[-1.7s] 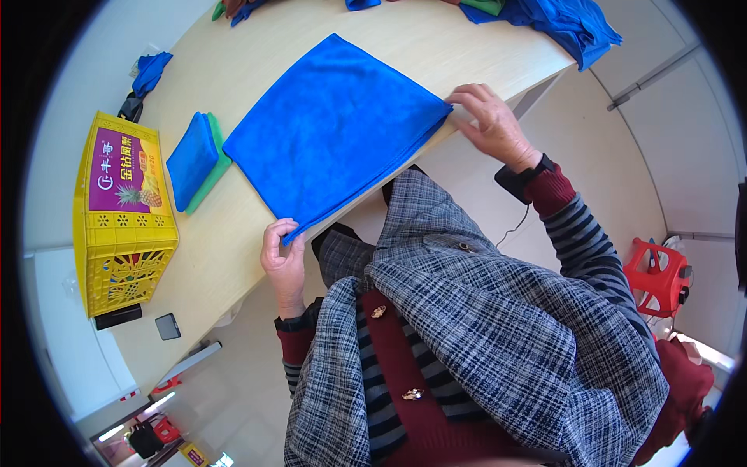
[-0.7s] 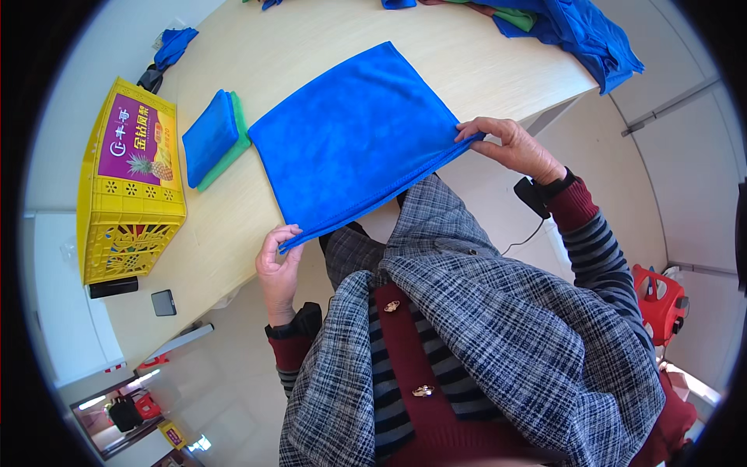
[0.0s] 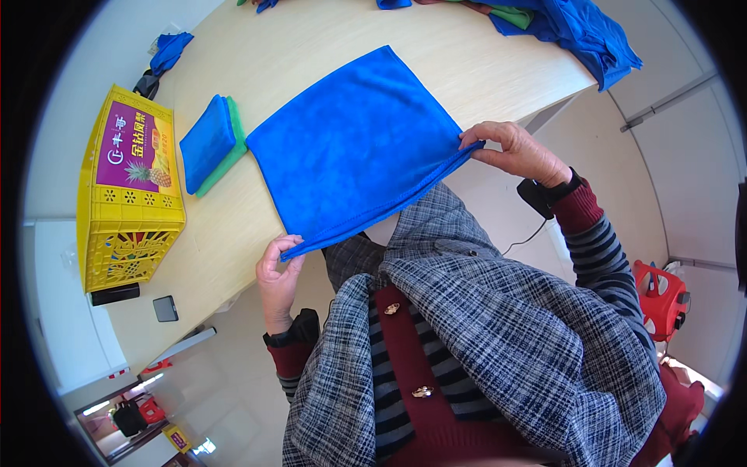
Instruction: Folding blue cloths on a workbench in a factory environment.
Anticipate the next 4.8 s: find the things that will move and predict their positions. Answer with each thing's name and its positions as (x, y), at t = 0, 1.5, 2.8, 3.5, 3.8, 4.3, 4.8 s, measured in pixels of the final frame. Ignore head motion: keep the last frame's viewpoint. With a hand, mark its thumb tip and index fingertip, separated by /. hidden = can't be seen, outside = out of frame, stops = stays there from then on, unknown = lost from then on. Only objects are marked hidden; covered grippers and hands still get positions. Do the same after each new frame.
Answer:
blue microfiber cloth: (355, 147) (351, 142) (351, 142) (358, 146) (360, 143) (351, 134) (347, 128)
left hand: (303, 253)/(296, 248) (304, 138)/(281, 116) (350, 227)/(327, 189) (303, 244)/(308, 224) (298, 241)/(302, 225) (256, 172)/(258, 171) (267, 166)/(257, 160)
right hand: (472, 158)/(463, 149) (362, 89)/(364, 59) (403, 163)/(391, 126) (477, 140)/(454, 109) (461, 149)/(438, 125) (425, 82)/(426, 78) (416, 68)/(425, 64)

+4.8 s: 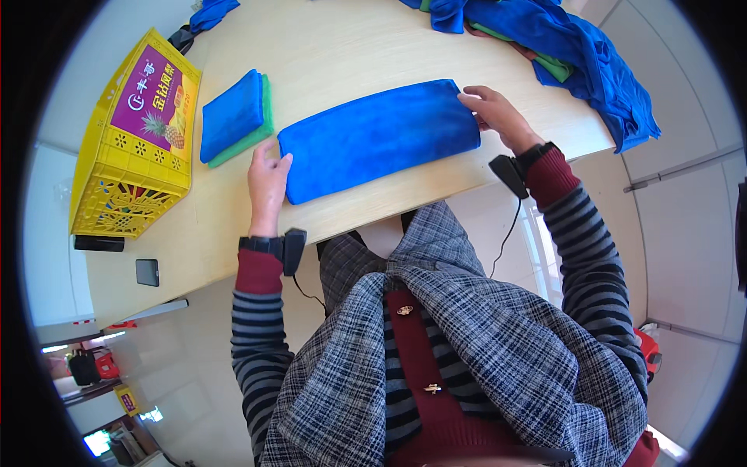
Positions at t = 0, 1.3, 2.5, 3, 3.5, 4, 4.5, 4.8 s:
blue microfiber cloth: (377, 138) (384, 144) (387, 143) (389, 140) (397, 146) (391, 153) (371, 64) (376, 129)
left hand: (288, 154)/(278, 145) (366, 194)/(357, 162) (352, 139)/(348, 126) (356, 119)/(349, 114) (371, 152)/(365, 135) (291, 169)/(286, 157) (233, 111)/(236, 101) (294, 211)/(299, 200)
right hand: (457, 96)/(463, 93) (370, 216)/(362, 171) (412, 209)/(404, 170) (411, 218)/(403, 187) (436, 119)/(420, 91) (480, 103)/(473, 97) (529, 60)/(516, 42) (495, 164)/(480, 153)

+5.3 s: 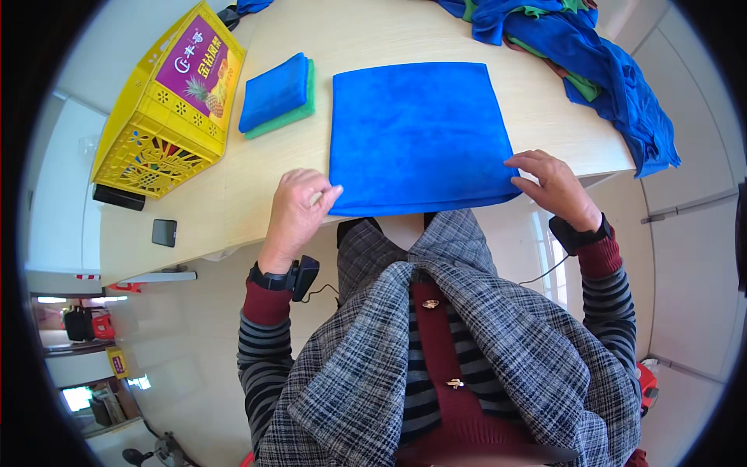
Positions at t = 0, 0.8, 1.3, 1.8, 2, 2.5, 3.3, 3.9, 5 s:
blue microfiber cloth: (418, 137) (422, 138) (419, 141) (413, 140) (415, 140) (403, 133) (414, 138) (415, 144) (420, 145)
left hand: (330, 200)/(327, 195) (483, 283)/(506, 250) (542, 272)/(565, 237) (415, 357)/(434, 358) (328, 326)/(364, 322) (429, 382)/(443, 372) (375, 220)/(370, 185) (349, 222)/(351, 207) (405, 156)/(402, 122)
right hand: (515, 181)/(506, 165) (504, 190)/(495, 180) (502, 191)/(493, 180) (512, 193)/(501, 183) (517, 191)/(507, 182) (512, 186)/(501, 178) (487, 200)/(481, 165) (486, 204)/(483, 168) (443, 155)/(446, 121)

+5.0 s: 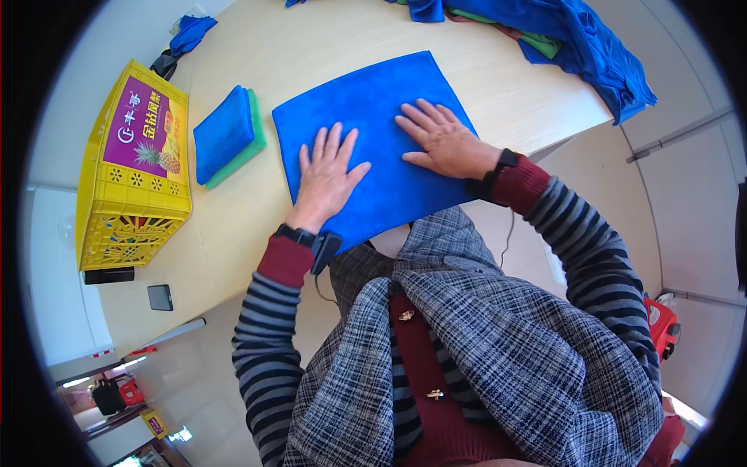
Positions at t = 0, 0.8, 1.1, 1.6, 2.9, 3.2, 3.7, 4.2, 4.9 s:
blue microfiber cloth: (379, 146) (379, 146) (379, 146) (379, 146) (373, 131) (377, 134) (377, 133) (374, 130) (375, 125)
left hand: (366, 165)/(353, 131) (325, 121)/(306, 99) (340, 160)/(321, 129) (336, 228)/(321, 191) (289, 138)/(284, 132) (293, 143)/(283, 132) (288, 147)/(265, 129) (293, 166)/(266, 141) (357, 172)/(346, 143)
right hand: (406, 155)/(400, 116) (399, 85)/(401, 59) (410, 124)/(406, 89) (491, 154)/(484, 119) (444, 89)/(444, 94) (454, 92)/(456, 101) (450, 90)/(455, 101) (447, 84)/(453, 83) (363, 189)/(360, 144)

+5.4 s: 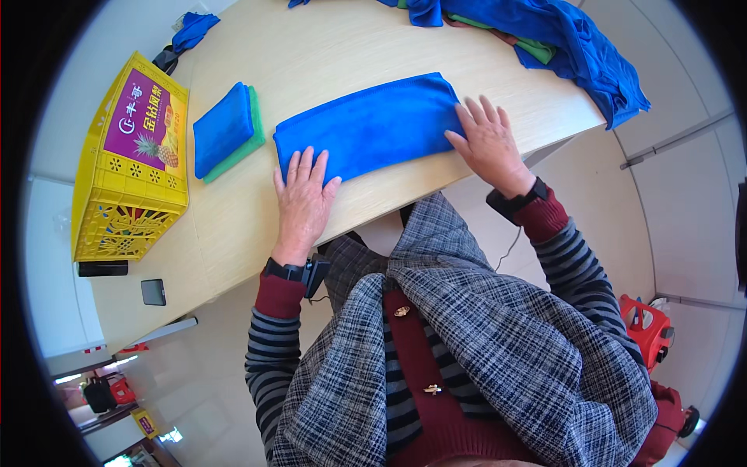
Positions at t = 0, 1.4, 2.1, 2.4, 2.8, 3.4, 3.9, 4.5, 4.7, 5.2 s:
blue microfiber cloth: (369, 127) (332, 150) (350, 134) (359, 141) stops
right hand: (444, 137)/(451, 104) (326, 220)/(325, 170) (364, 246)/(348, 207) (364, 239)/(349, 194) (368, 245)/(352, 202) (355, 154)/(357, 119) (358, 149)/(359, 115) (362, 150)/(363, 117) (364, 149)/(364, 115) (382, 138)/(371, 111)

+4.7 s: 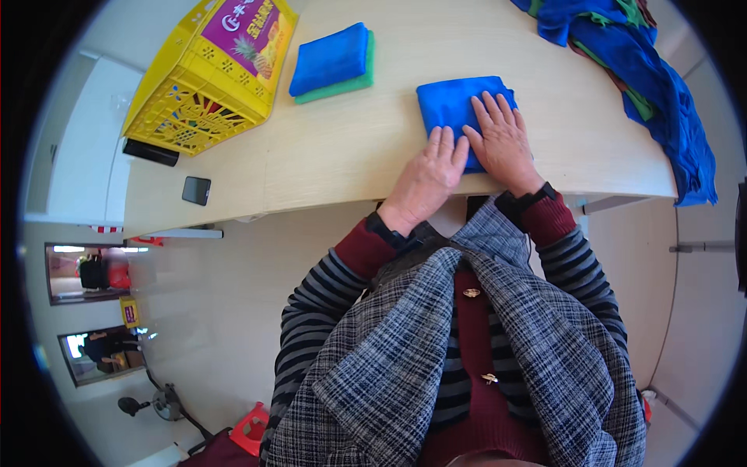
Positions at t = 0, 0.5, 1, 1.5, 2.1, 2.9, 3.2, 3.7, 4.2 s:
left hand: (452, 166)/(457, 135) (467, 156)/(459, 130) (476, 157)/(461, 129) (470, 164)/(459, 134) (449, 169)/(450, 143) (444, 178)/(453, 144) (443, 178)/(454, 146) (459, 127)/(444, 96) (500, 186)/(495, 154)
right hand: (467, 129)/(477, 98) (484, 126)/(482, 97) (489, 121)/(488, 94) (511, 124)/(509, 100) (454, 140)/(455, 108) (453, 125)/(456, 95) (495, 119)/(503, 91) (482, 132)/(489, 102) (504, 102)/(500, 82)

